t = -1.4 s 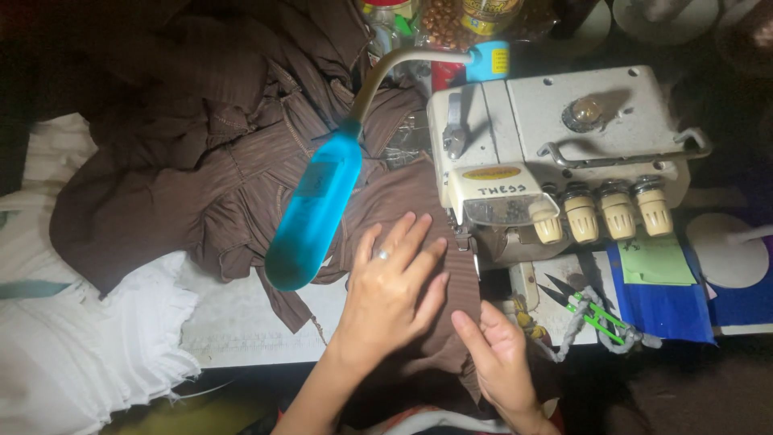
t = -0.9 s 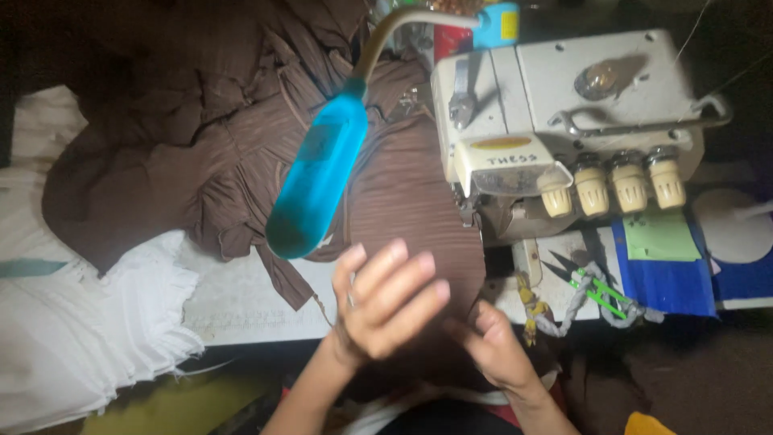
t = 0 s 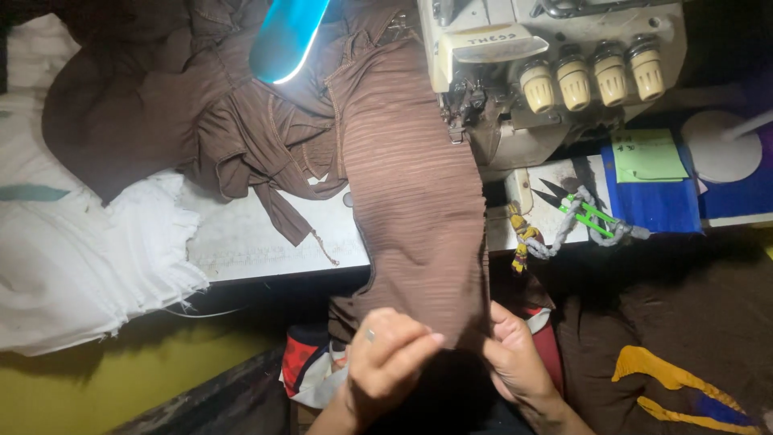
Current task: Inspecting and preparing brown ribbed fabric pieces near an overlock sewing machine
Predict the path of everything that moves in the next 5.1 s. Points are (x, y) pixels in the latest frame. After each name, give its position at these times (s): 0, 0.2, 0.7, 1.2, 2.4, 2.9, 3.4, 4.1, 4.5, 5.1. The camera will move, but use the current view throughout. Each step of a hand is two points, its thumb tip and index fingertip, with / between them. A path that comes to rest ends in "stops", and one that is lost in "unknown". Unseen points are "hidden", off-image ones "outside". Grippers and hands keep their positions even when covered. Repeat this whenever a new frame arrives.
brown ribbed garment: (405, 199) (404, 199) (409, 197) (398, 186) (381, 110) (370, 72) (368, 88) (372, 148) (367, 141) (395, 165)
left hand: (431, 347)/(439, 335) (445, 336)/(461, 324) (455, 332)/(476, 317) (363, 237)/(363, 223) (442, 170)/(444, 145) (429, 132)/(424, 88) (401, 92)/(376, 84) (437, 191)/(440, 140) (450, 175)/(454, 124) (509, 217)/(510, 166)
right hand: (456, 342)/(456, 305) (464, 342)/(465, 318) (487, 333)/(471, 309) (454, 349)/(446, 330) (463, 218)/(457, 193) (457, 162)/(445, 144) (439, 201)/(429, 195) (442, 244)/(439, 232) (460, 243)/(466, 230) (546, 247)/(566, 227)

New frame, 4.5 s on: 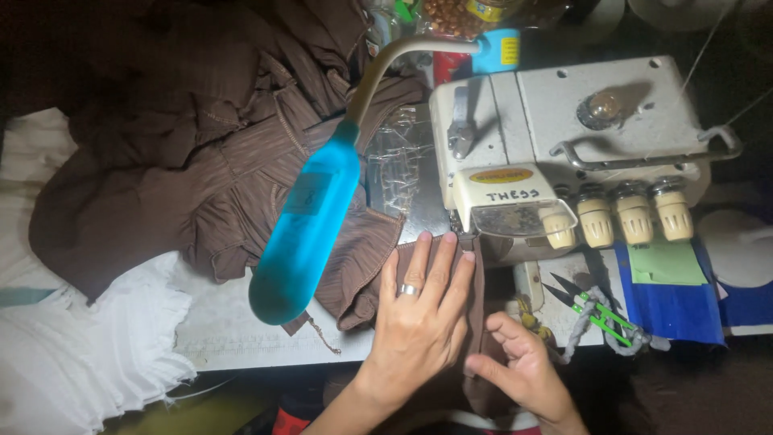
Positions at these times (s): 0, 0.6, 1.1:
brown ribbed garment: (374, 266) (402, 279) (413, 294)
left hand: (463, 307)/(469, 256) (533, 397)/(532, 325) (532, 385)/(540, 367)
right hand: (469, 360)/(476, 344) (567, 389)/(589, 371) (541, 371)/(534, 359)

